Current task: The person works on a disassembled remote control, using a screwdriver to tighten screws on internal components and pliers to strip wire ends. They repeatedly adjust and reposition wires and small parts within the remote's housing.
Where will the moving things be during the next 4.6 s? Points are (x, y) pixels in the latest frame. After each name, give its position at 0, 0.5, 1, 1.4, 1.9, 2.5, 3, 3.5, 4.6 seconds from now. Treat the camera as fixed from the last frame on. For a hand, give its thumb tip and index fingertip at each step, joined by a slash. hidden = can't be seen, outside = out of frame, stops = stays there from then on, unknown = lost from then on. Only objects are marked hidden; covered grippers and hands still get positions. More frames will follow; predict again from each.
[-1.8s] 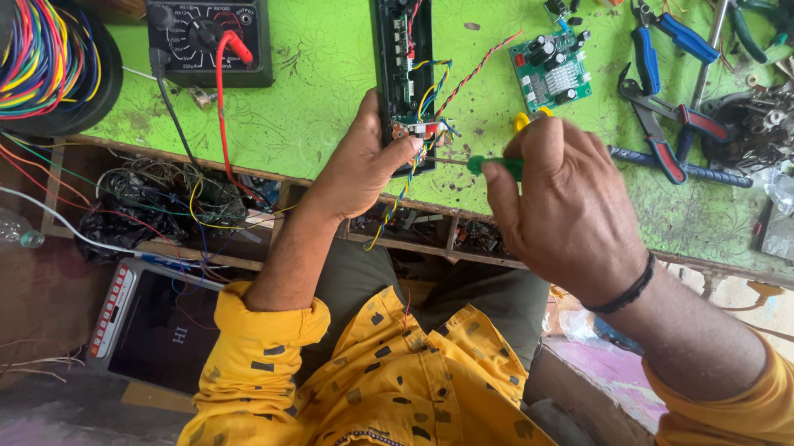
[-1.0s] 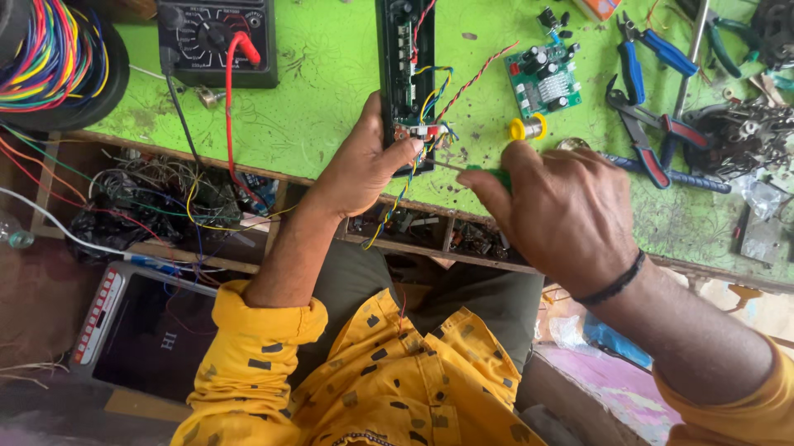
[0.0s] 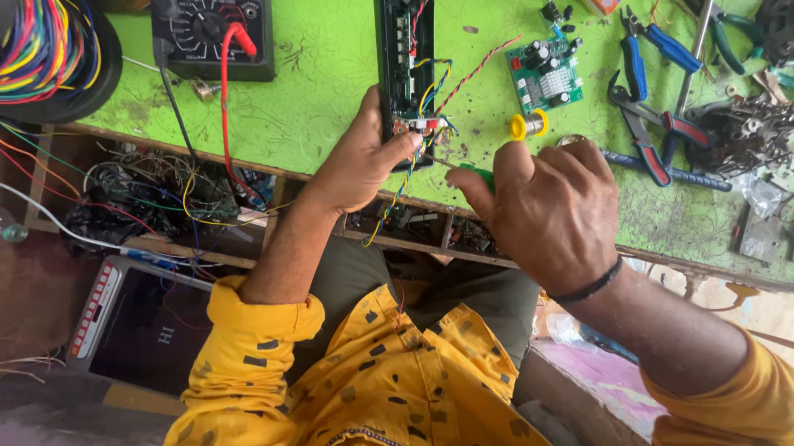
black plastic remote housing with circuit boards and wires: (407, 72) (405, 71) (402, 69) (401, 66) (413, 91) (422, 94) (417, 88) stops
green-handled screwdriver: (468, 171) (460, 167) (465, 176) (461, 184) (662, 84) (617, 16) (632, 21) (574, 189) (525, 222)
left hand: (415, 138)/(409, 86) (418, 136)/(413, 86) (418, 133)/(413, 91) (407, 135)/(406, 94) (420, 139)/(393, 79) (408, 141)/(380, 85) (349, 127)/(327, 81) (480, 171)/(488, 113) (429, 149)/(440, 144)
right hand: (460, 180)/(511, 183) (453, 175)/(502, 149) (455, 184)/(500, 187) (453, 185)/(496, 192) (638, 64)/(639, 71) (603, 2)/(610, 4) (616, 1)/(624, 3) (617, 192)/(596, 180) (545, 246)/(545, 225)

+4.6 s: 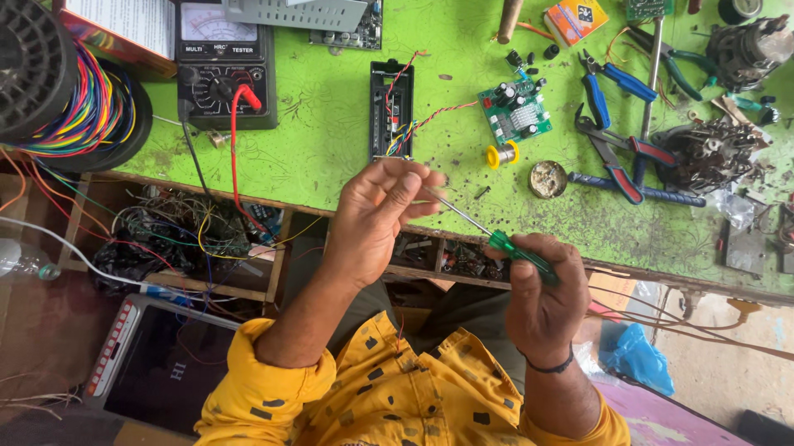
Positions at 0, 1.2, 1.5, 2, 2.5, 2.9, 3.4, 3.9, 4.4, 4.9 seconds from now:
black plastic remote housing with circuit boards and wires: (392, 124) (392, 124) (392, 124) (397, 123) (398, 124) (401, 118) (407, 122) (410, 121) (410, 120) (401, 127)
green-handled screwdriver: (500, 240) (511, 252) (549, 229) (508, 247) (448, 221) (450, 225) (432, 215) (424, 211) (414, 203) (421, 185)
left hand: (410, 179)/(420, 174) (413, 209)/(423, 187) (416, 205)/(344, 146) (402, 195)/(356, 133) (394, 212)/(354, 134) (362, 181)/(350, 140) (354, 180)/(350, 139) (355, 182)/(350, 139) (354, 182)/(349, 138) (350, 177)/(344, 141)
right hand: (519, 260)/(520, 242) (522, 261)/(536, 251) (559, 235)/(580, 237) (509, 251)/(533, 243) (448, 230)/(464, 211) (450, 237)/(467, 220) (429, 232)/(445, 213) (421, 232)/(436, 211) (427, 234)/(421, 211) (430, 216)/(452, 192)

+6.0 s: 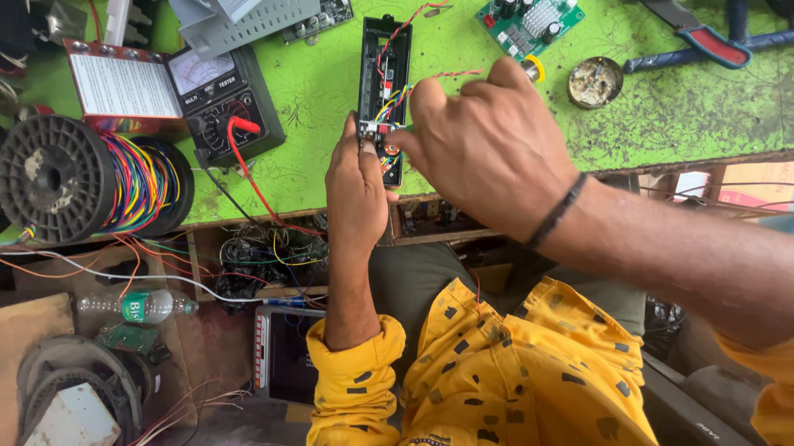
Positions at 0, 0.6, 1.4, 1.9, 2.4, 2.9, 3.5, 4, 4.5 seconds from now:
black plastic remote housing with circuit boards and wires: (383, 99) (380, 101) (380, 102) (370, 98) (373, 85) (377, 100) (379, 104) (380, 102) (385, 99)
green-handled screwdriver: (413, 129) hidden hidden hidden hidden hidden (390, 113) (485, 118) (573, 123)
left hand: (366, 145)/(356, 111) (364, 142)/(365, 107) (365, 141)/(362, 108) (352, 147)/(371, 142) (367, 138)/(375, 138) (362, 142)/(359, 105) (364, 143)/(360, 109) (366, 141)/(355, 110) (369, 136)/(366, 108)
right hand: (389, 133)/(443, 121) (381, 130)/(440, 125) (377, 133)/(419, 113) (364, 132)/(398, 111) (366, 144)/(383, 111) (368, 134)/(412, 98) (376, 139)/(424, 113) (403, 122)/(434, 125) (562, 132)/(579, 116)

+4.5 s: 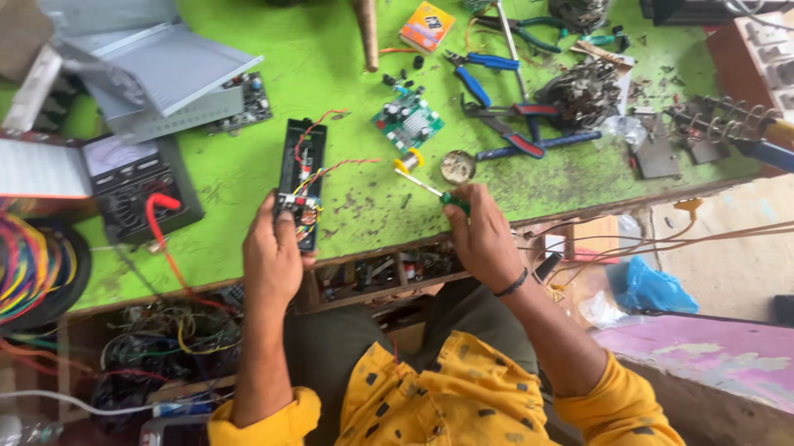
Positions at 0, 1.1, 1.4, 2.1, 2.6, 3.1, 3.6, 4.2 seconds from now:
black plastic remote housing with circuit boards and wires: (301, 183) (309, 148) stops
green-handled screwdriver: (448, 198) (511, 170) (512, 166) (513, 164) (514, 165) (516, 164) (516, 160) (455, 262)
left hand: (287, 213)/(284, 191) (437, 153)/(415, 101) (414, 99)/(401, 88) (385, 64)/(377, 56) (383, 70)/(378, 69) (395, 69)/(393, 61) (359, 35)/(350, 36) (375, 272)/(378, 259)
right hand: (441, 205)/(451, 193) (520, 173)/(517, 170) (519, 170)/(517, 167) (520, 168)/(518, 165) (521, 169)/(518, 166) (524, 168)/(522, 163) (522, 165)/(528, 157) (471, 268)/(475, 253)

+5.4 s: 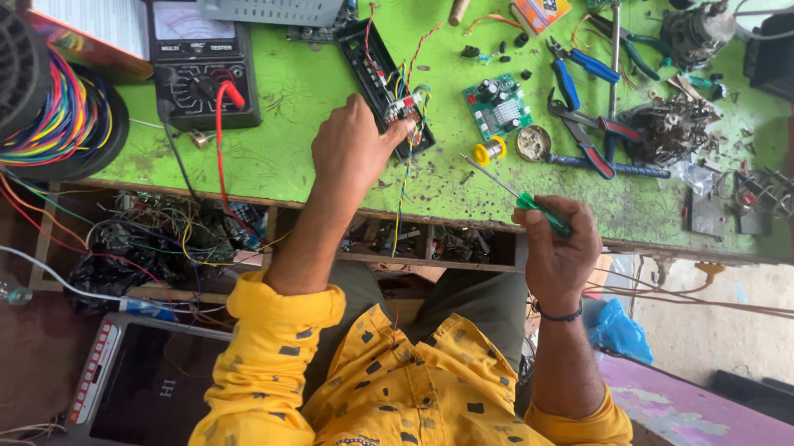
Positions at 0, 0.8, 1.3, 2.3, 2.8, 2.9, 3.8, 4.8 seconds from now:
black plastic remote housing with circuit boards and wires: (385, 87) (424, 89) (385, 93) (373, 103) (368, 97) (367, 96) (362, 87) (356, 91)
green-handled screwdriver: (526, 201) (553, 225) (459, 222) (412, 204) (411, 195) (411, 194) (407, 193) (427, 199)
left hand: (413, 125)/(366, 119) (408, 113)/(413, 119) (353, 126)/(379, 96) (331, 118)/(372, 104) (312, 112)/(365, 94) (311, 112)/(365, 98) (314, 112)/(360, 94) (302, 137)/(356, 98)
right hand: (534, 211)/(542, 204) (562, 237)/(567, 228) (467, 232)/(476, 219) (419, 230)/(416, 212) (419, 202)/(448, 210) (419, 201)/(445, 208) (408, 209)/(432, 184) (424, 211)/(436, 199)

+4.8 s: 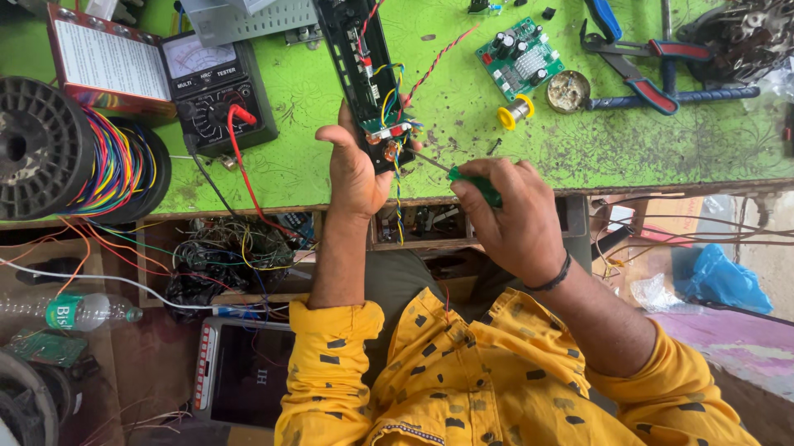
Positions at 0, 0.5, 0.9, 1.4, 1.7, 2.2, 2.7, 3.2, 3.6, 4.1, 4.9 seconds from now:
green-handled screwdriver: (457, 175) (453, 173) (446, 191) (453, 185) (454, 184) (451, 169) (452, 186) (458, 172) (466, 177) (460, 175) (460, 172)
left hand: (322, 136)/(372, 83) (339, 128)/(377, 81) (339, 129)/(379, 84) (336, 130)/(376, 85) (336, 128)/(377, 85) (345, 113)/(374, 83) (339, 117)/(376, 88) (346, 116)/(371, 86) (358, 132)/(368, 84) (397, 147)/(372, 87) (398, 149)/(382, 90)
right hand: (455, 189)/(466, 174) (455, 182)/(464, 168) (448, 204)/(454, 191) (456, 197)/(463, 184) (457, 193)/(464, 180) (472, 198)/(447, 160) (455, 208)/(457, 172) (463, 188)/(461, 164) (466, 197)/(476, 173) (460, 194)/(468, 172) (460, 190)/(468, 168)

